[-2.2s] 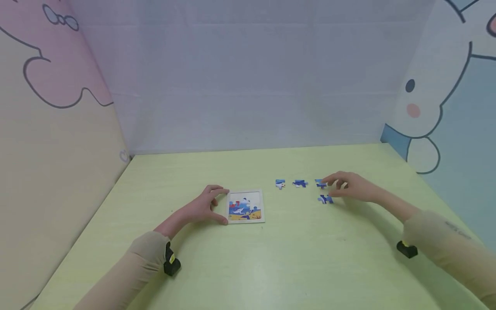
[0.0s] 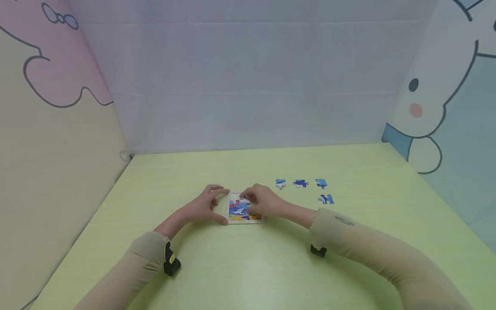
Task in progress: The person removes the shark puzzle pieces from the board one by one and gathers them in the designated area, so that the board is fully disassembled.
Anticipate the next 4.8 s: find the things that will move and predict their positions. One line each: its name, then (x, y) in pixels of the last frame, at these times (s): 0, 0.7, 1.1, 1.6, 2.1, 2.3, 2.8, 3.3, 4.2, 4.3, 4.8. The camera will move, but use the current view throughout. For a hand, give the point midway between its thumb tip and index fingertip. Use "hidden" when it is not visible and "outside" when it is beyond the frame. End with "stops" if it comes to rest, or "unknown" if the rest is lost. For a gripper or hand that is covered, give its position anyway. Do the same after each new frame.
light blue and white puzzle piece: (245, 206) (245, 206) (245, 205) (254, 201) (274, 196) (285, 193) (300, 187) (301, 195) (304, 200) stops
right hand: (242, 205) (240, 206) (241, 206) (251, 201) (272, 195) (283, 192) (298, 185) (301, 193) (302, 200) stops

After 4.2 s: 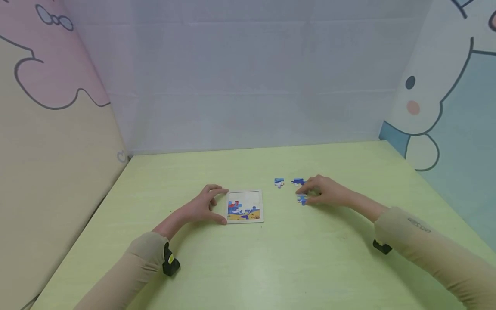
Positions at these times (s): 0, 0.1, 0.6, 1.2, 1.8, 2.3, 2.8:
right hand: (300, 198) (301, 198) (301, 199) (301, 199) (301, 197) (300, 182) (280, 178)

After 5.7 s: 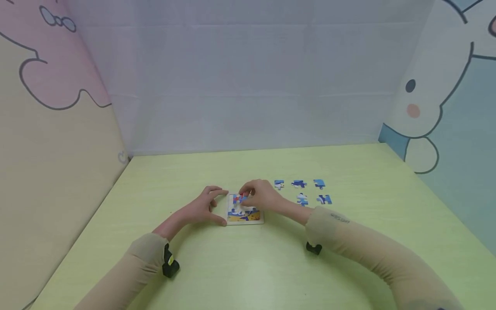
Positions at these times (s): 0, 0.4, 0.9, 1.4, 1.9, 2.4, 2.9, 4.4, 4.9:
blue and red puzzle piece: (241, 199) (252, 196) (269, 196) (279, 199) stops
right hand: (239, 200) (251, 197) (269, 197) (278, 200) (281, 201) (281, 201) (282, 203) (257, 202) (251, 215)

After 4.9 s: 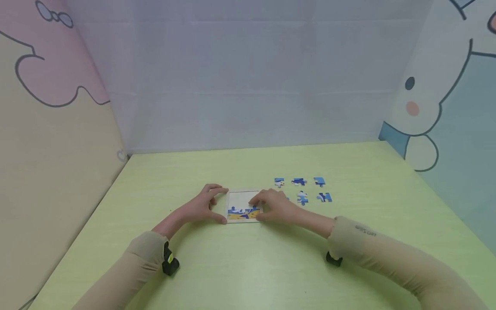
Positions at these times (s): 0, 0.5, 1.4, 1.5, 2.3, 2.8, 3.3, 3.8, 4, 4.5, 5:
yellow and orange corner puzzle piece: (255, 213) (254, 213) (253, 213) (253, 214) (254, 213) (254, 213) (265, 213) (295, 218) (306, 219) (323, 219) (332, 218)
right hand: (252, 212) (250, 215) (249, 215) (249, 215) (250, 217) (249, 218) (260, 215) (291, 219) (301, 220) (317, 221) (326, 219)

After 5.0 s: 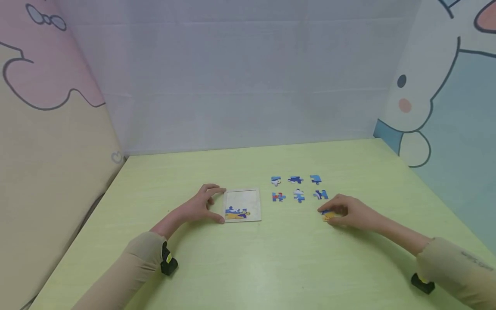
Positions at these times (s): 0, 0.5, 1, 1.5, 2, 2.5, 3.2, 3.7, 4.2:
right hand: (322, 217) (323, 216) (323, 216) (308, 205) (269, 198) (243, 207) (238, 213) stops

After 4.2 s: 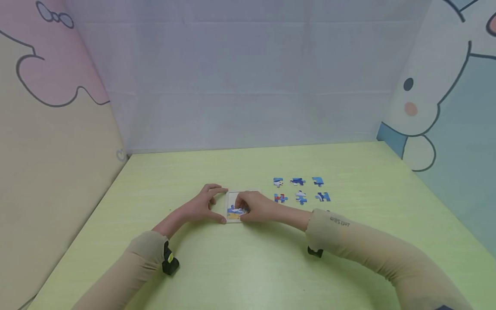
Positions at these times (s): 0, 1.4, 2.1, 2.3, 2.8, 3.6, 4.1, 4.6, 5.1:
dark blue and yellow edge puzzle piece: (241, 213) (244, 214) (254, 214) (264, 213) (289, 203) (302, 217) stops
right hand: (237, 214) (243, 216) (252, 216) (262, 214) (288, 206) (302, 219) stops

